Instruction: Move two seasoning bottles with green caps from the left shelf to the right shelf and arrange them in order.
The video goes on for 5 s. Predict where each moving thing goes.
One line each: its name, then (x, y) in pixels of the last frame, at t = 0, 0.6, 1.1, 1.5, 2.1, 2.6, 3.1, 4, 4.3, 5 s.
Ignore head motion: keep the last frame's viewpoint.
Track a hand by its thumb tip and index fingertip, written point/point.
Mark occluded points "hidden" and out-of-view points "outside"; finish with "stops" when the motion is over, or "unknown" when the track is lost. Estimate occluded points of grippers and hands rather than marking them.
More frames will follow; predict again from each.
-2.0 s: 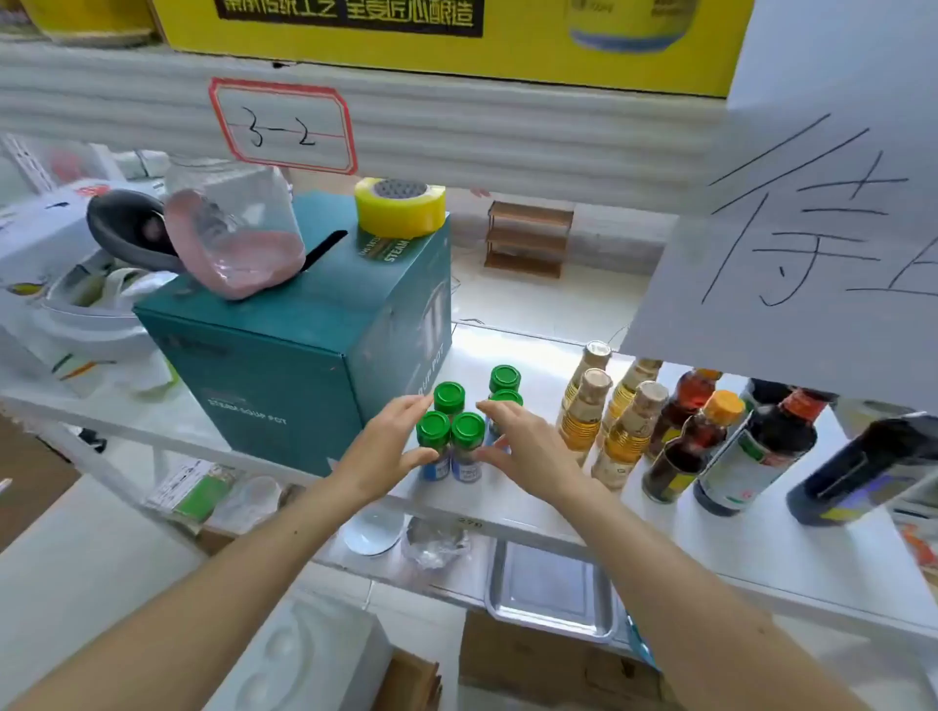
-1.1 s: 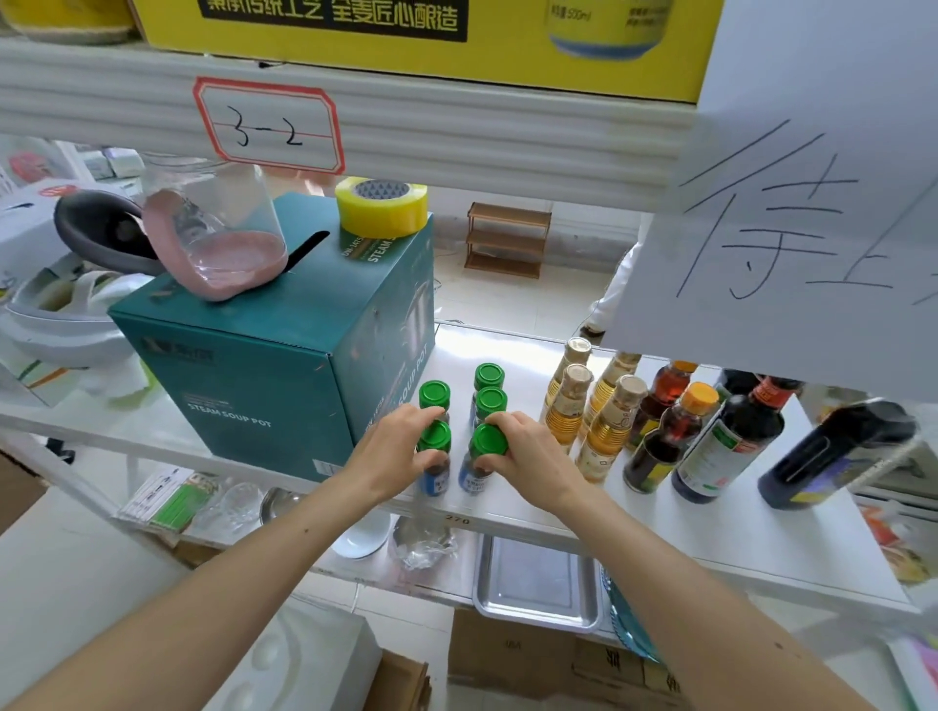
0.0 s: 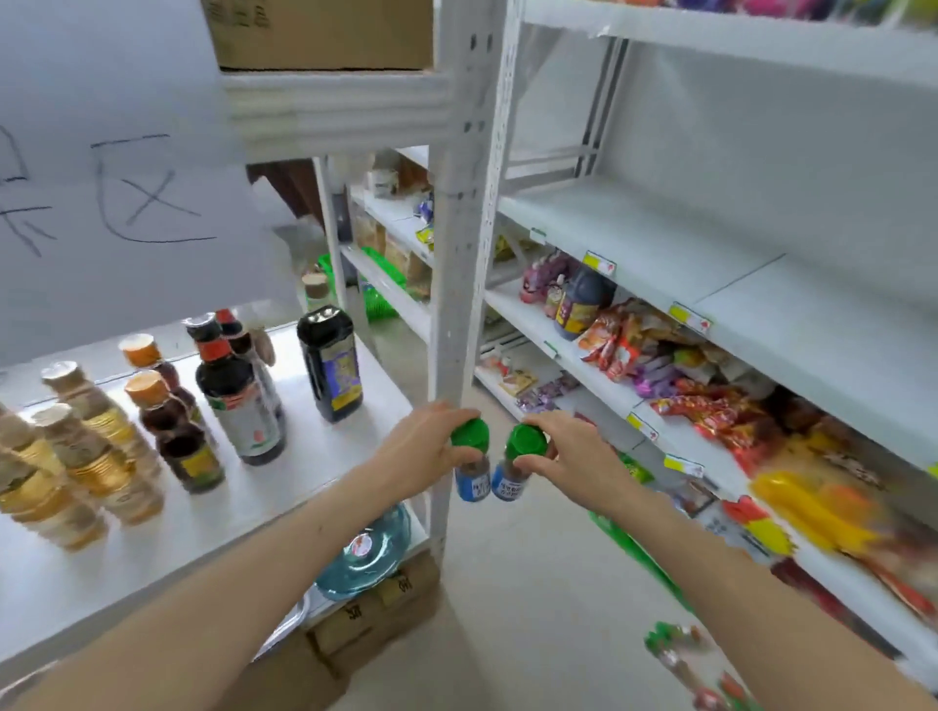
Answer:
green-capped seasoning bottle: (471, 459) (680, 352) (774, 313) (826, 313) (849, 321) (849, 323) (849, 323) (849, 323) (848, 324) (870, 313)
green-capped seasoning bottle: (517, 462) (728, 379) (822, 335) (872, 323) (882, 323) (882, 321) (880, 307) (895, 285) stops
left hand: (482, 450)/(478, 409) (686, 346)/(691, 321) (781, 309)/(792, 282) (831, 309)/(848, 285) (857, 316)/(871, 295) (860, 283)/(849, 301) (870, 275)/(858, 304) (847, 281)/(839, 318) (846, 291)/(846, 325) (866, 282)/(863, 310)
right hand: (514, 456)/(521, 435) (729, 369)/(740, 351) (824, 324)/(841, 313) (875, 313)/(889, 306) (882, 311)/(895, 307) (886, 301)/(896, 311) (887, 286)/(898, 296) (875, 283)/(874, 304) (858, 302)/(852, 312) (892, 296)/(884, 309)

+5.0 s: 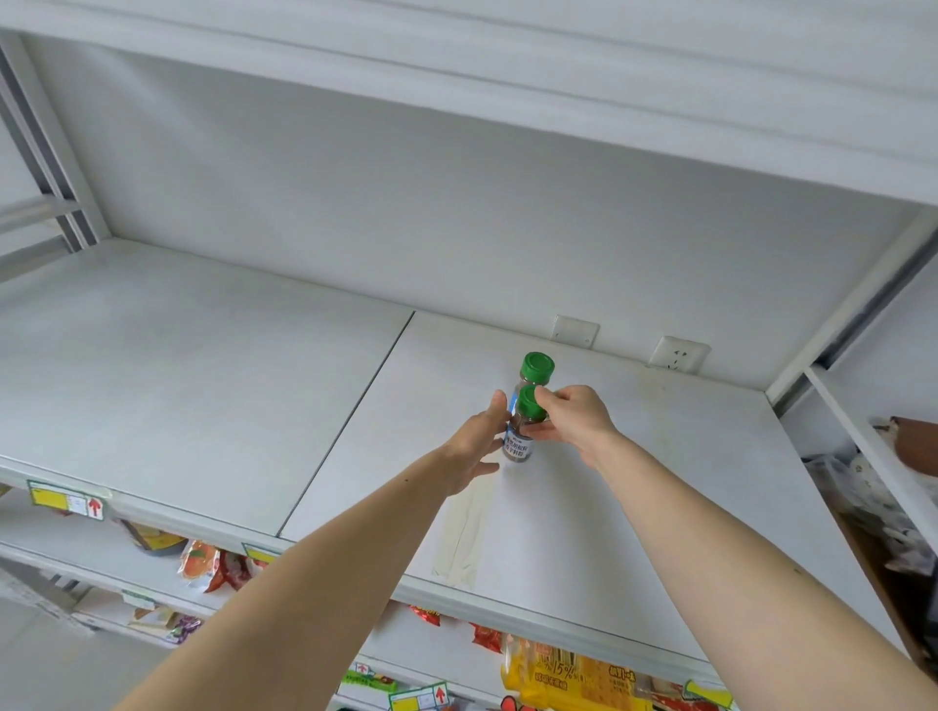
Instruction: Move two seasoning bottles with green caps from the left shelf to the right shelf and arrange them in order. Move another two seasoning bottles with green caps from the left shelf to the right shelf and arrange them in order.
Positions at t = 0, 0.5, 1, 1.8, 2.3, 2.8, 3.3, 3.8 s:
green-capped seasoning bottle: (523, 425) (525, 422) (525, 414) (528, 403) (528, 402) (528, 402) (528, 402) hidden
left hand: (500, 391)/(515, 416) (496, 399)/(508, 422) (500, 395)/(511, 417) (503, 377)/(548, 395) (499, 387)/(516, 399) (438, 436)/(442, 450) (127, 667)/(162, 663) outside
right hand: (536, 392)/(535, 414) (556, 411)/(533, 441) (554, 406)/(529, 431) (559, 399)/(513, 400) (563, 411)/(537, 418) (499, 461)/(478, 470) (250, 631)/(231, 657) outside

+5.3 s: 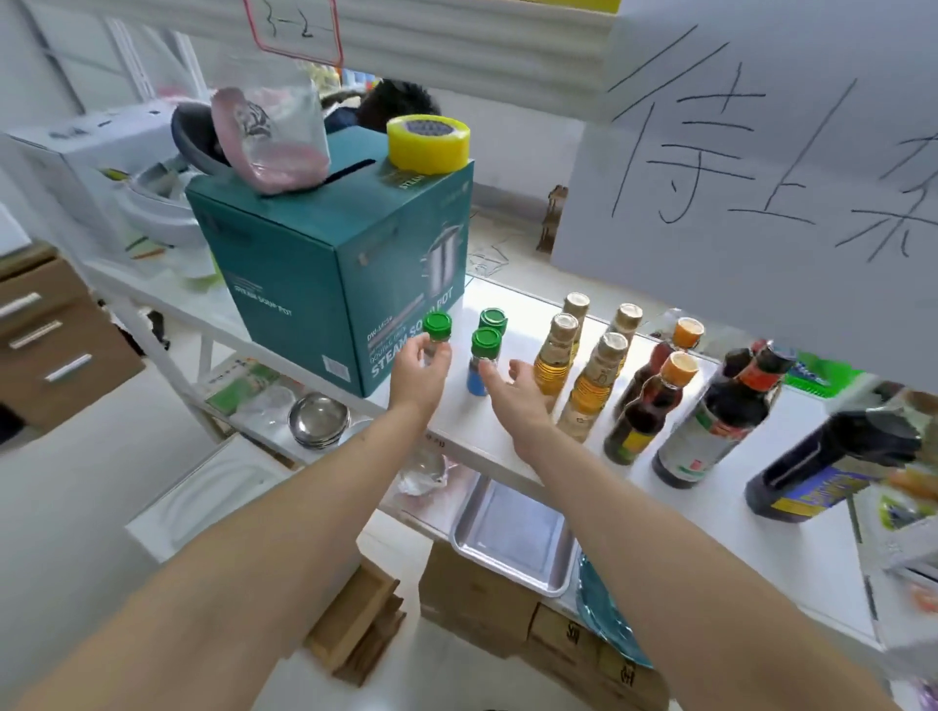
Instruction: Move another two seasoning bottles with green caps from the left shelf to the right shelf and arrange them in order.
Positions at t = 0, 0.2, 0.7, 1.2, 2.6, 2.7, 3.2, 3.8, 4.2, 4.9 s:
green-capped seasoning bottle: (435, 337) (435, 337) (436, 340) (436, 359) outside outside hidden hidden hidden hidden
green-capped seasoning bottle: (482, 361) (482, 361) (482, 358) (476, 379) outside outside hidden hidden hidden hidden
left hand: (447, 345)/(437, 338) (446, 338)/(444, 330) (448, 330)/(441, 325) (449, 340)/(444, 343) outside outside unknown
right hand: (484, 357)/(507, 360) (475, 351)/(503, 352) (476, 339)/(491, 346) (474, 351)/(484, 364) outside outside unknown

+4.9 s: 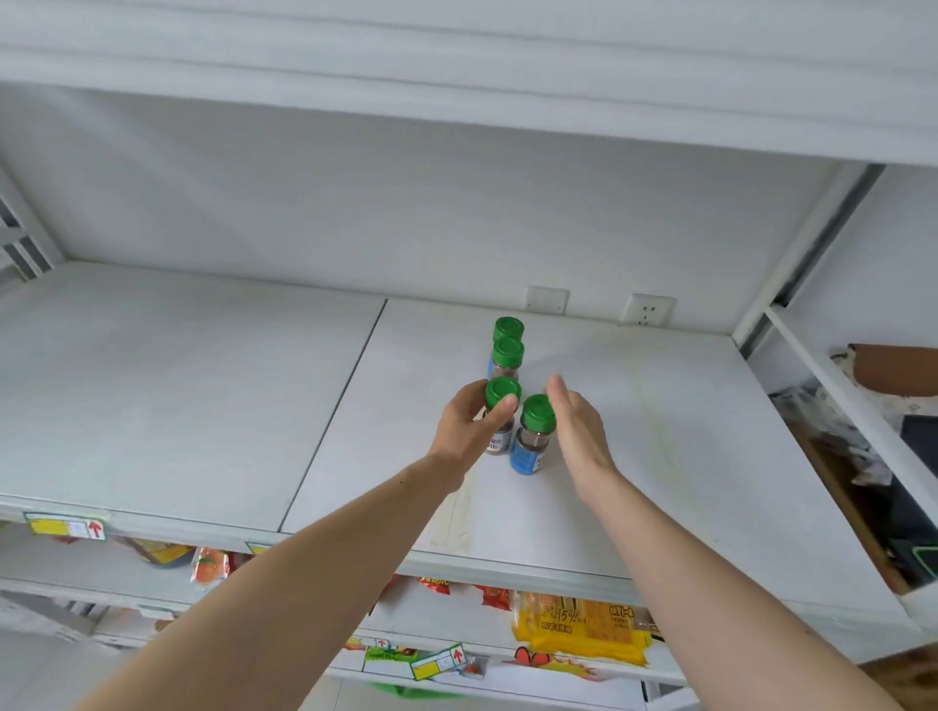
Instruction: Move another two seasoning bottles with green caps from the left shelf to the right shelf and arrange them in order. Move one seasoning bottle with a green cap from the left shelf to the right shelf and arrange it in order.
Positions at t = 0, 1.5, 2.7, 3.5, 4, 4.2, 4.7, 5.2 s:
green-capped seasoning bottle: (500, 415) (505, 383) (505, 383) (505, 383) (505, 383) (505, 383) (505, 383) hidden
green-capped seasoning bottle: (532, 434) (532, 434) (504, 420) (505, 419) (505, 419) (505, 419) (505, 419) hidden
left hand: (512, 396)/(507, 393) (493, 419)/(502, 448) (467, 414)/(489, 437) (473, 410)/(492, 434) (467, 438)/(478, 465) (452, 479)/(459, 493) outside unknown
right hand: (551, 377)/(538, 397) (572, 400)/(537, 437) (543, 415)/(511, 442) (543, 417)/(510, 437) (534, 449)/(518, 473) (512, 484)/(505, 501) outside unknown

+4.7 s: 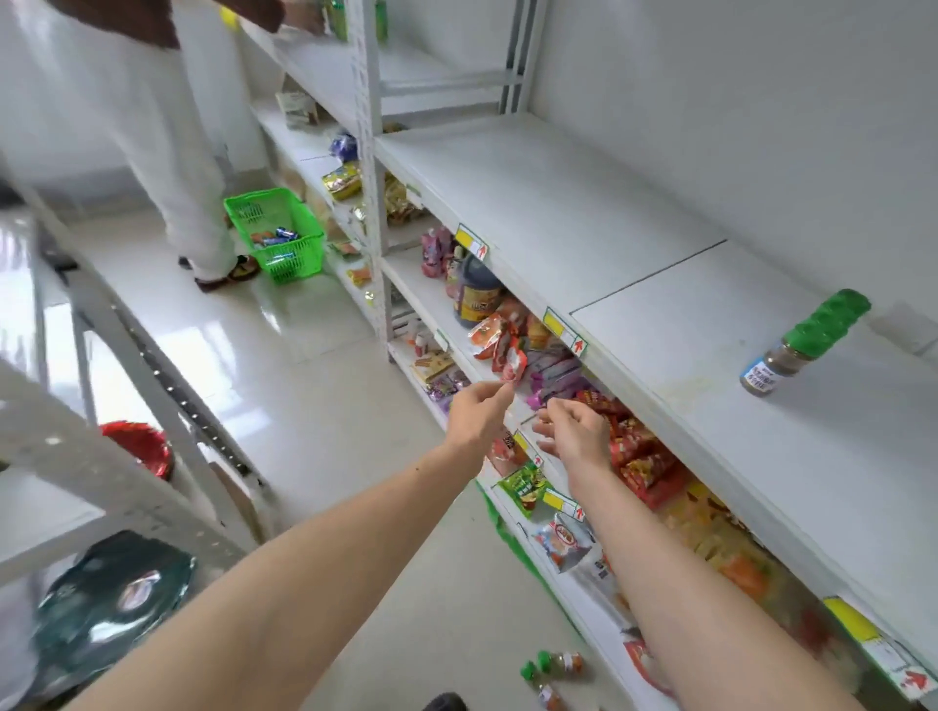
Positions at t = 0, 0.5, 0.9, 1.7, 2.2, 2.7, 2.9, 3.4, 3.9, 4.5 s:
green-capped seasoning bottle: hidden outside outside outside outside outside outside outside outside (326, 671)
left hand: (512, 389)/(518, 393) (153, 549)/(166, 530) outside outside outside outside outside outside outside (252, 633)/(272, 628)
right hand: (550, 405)/(541, 411) (224, 523)/(215, 534) outside outside outside outside outside outside outside (274, 690)/(312, 649)

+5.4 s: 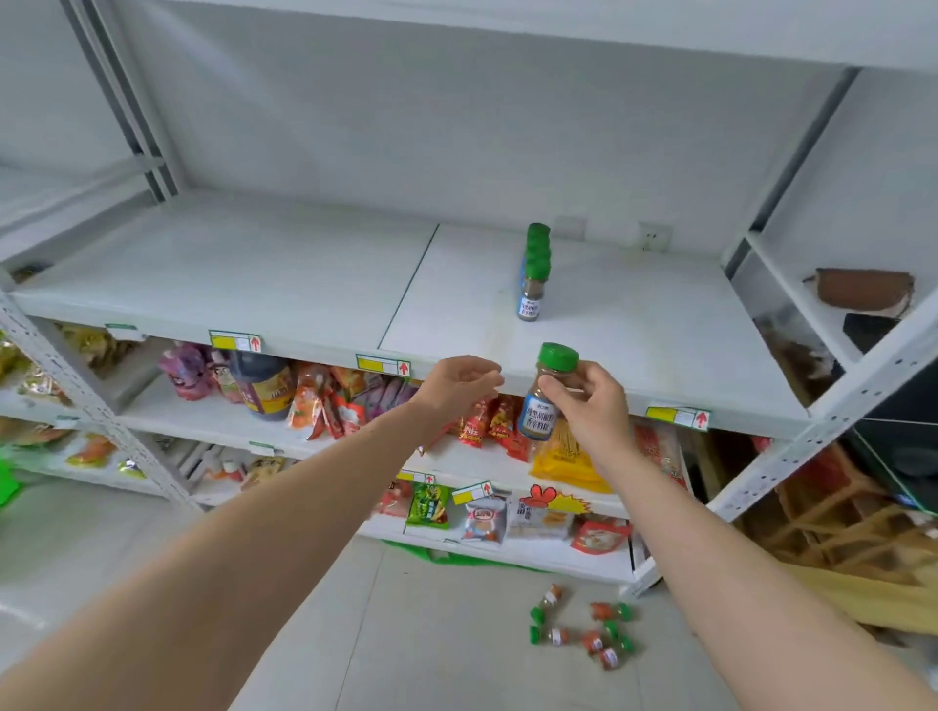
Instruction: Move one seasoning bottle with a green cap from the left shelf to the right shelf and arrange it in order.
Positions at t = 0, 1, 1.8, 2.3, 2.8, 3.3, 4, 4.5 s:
green-capped seasoning bottle: (547, 391) (532, 317) stops
left hand: (497, 376)/(499, 374) (509, 313)/(509, 312) (514, 324)/(524, 319) (516, 319)/(525, 316) (517, 319)/(518, 315) (505, 325)/(505, 321) (454, 399)/(454, 392) (270, 661)/(275, 642)
right hand: (542, 377)/(553, 366) (523, 311)/(539, 299) (525, 332)/(537, 319) (526, 326)/(535, 315) (522, 324)/(540, 316) (539, 333)/(551, 330) (491, 393)/(493, 389) (319, 618)/(312, 604)

